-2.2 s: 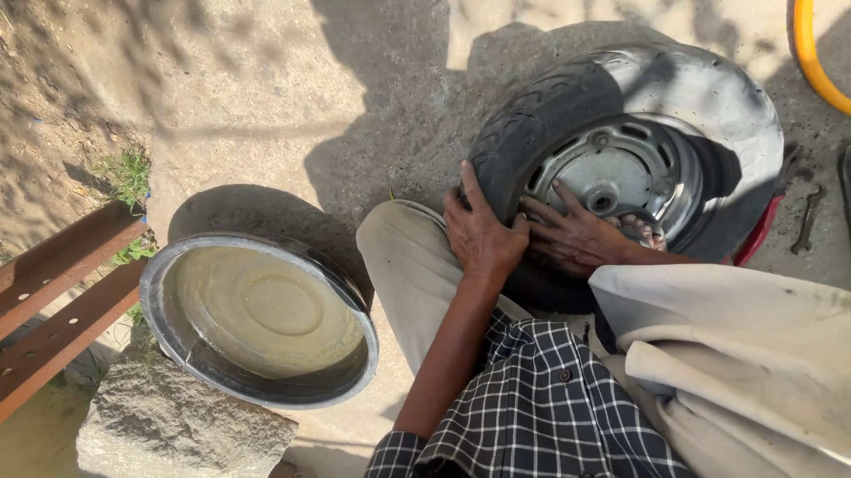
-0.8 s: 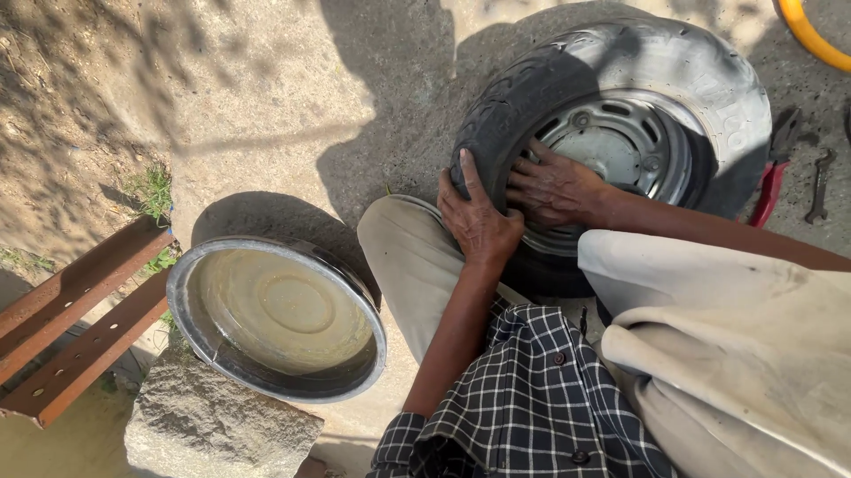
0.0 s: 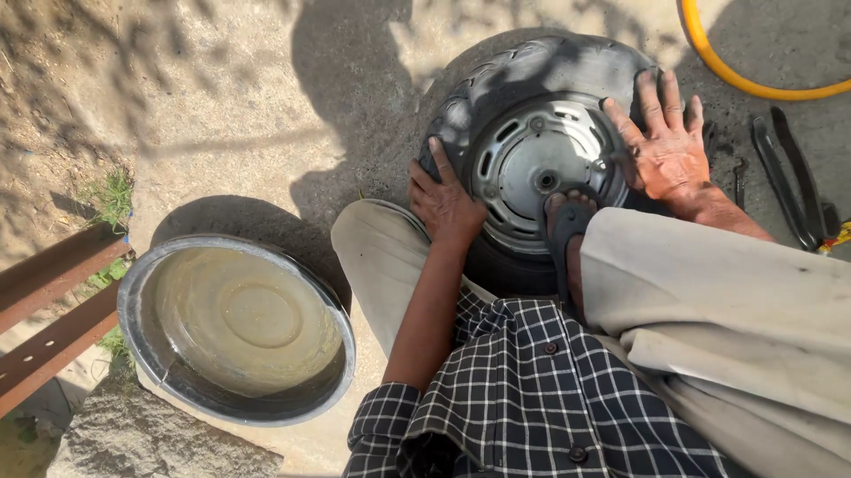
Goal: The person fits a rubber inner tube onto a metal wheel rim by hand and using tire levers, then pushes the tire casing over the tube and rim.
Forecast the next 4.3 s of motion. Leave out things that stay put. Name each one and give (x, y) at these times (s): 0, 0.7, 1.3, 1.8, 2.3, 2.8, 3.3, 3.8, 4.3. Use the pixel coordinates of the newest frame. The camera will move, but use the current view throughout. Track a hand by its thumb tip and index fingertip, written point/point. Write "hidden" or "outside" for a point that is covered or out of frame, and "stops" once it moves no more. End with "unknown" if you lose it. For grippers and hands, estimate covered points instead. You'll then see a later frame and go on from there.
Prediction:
black tire with silver wheel rim: (548, 167) (552, 162) (569, 157) (572, 133) (572, 121) (569, 145) (562, 136) (572, 144) (551, 156)
left hand: (484, 191)/(427, 139) (472, 189)/(420, 121) (561, 163)/(537, 116) (593, 183)/(588, 116) (597, 180)/(599, 114) (595, 193)/(586, 123) (481, 124)/(450, 59) (537, 226)/(457, 246) (481, 197)/(398, 195)
right hand: (622, 152)/(620, 101) (728, 243)/(747, 216) (799, 115)/(836, 94) (751, 159)/(704, 139) (766, 146)/(724, 130) (628, 186)/(736, 151) (613, 179)/(733, 136) (632, 93)/outside (615, 121)/(689, 5)

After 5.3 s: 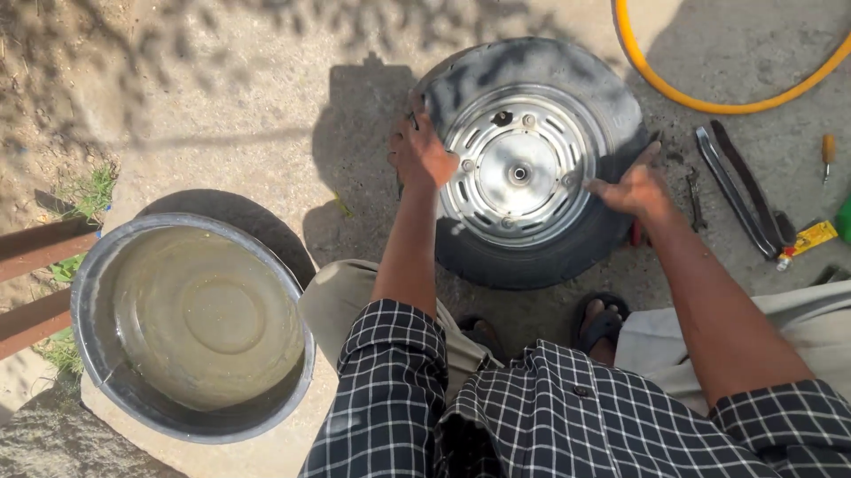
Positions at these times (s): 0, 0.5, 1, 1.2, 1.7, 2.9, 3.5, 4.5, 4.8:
black tire with silver wheel rim: (520, 165) (508, 164) (506, 157) (505, 146) (502, 124) (518, 142) (518, 156) (527, 147) (535, 138)
left hand: (454, 151)/(408, 81) (445, 162)/(394, 97) (439, 156)/(395, 94) (442, 146)/(404, 87) (479, 80)/(492, 84) (479, 70)/(489, 77) (436, 93)/(463, 98) (448, 98)/(472, 102) (478, 104)/(447, 112)

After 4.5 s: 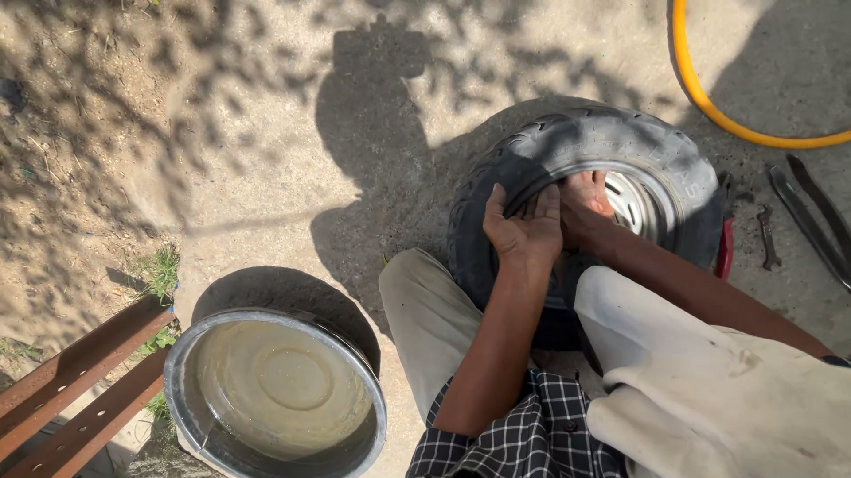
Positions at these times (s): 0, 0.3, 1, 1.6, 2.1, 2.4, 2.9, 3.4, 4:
black tire with silver wheel rim: (586, 227) (597, 218) (608, 220) (618, 213) (608, 213) (602, 216) (612, 228) (581, 221) (571, 202)
left hand: (495, 178)/(521, 170) (532, 196)/(493, 188) (525, 217)/(483, 153) (529, 222)/(480, 160) (522, 244)/(473, 193) (518, 257)/(469, 207) (530, 262)/(473, 217) (507, 231)/(454, 173) (509, 215)/(438, 176)
right hand: (542, 199)/(547, 152) (536, 188)/(542, 143) (530, 221)/(526, 183) (537, 227)/(520, 178) (539, 246)/(517, 221) (524, 258)/(504, 231) (577, 282)/(552, 247) (713, 293)/(703, 271) (818, 324)/(811, 303)

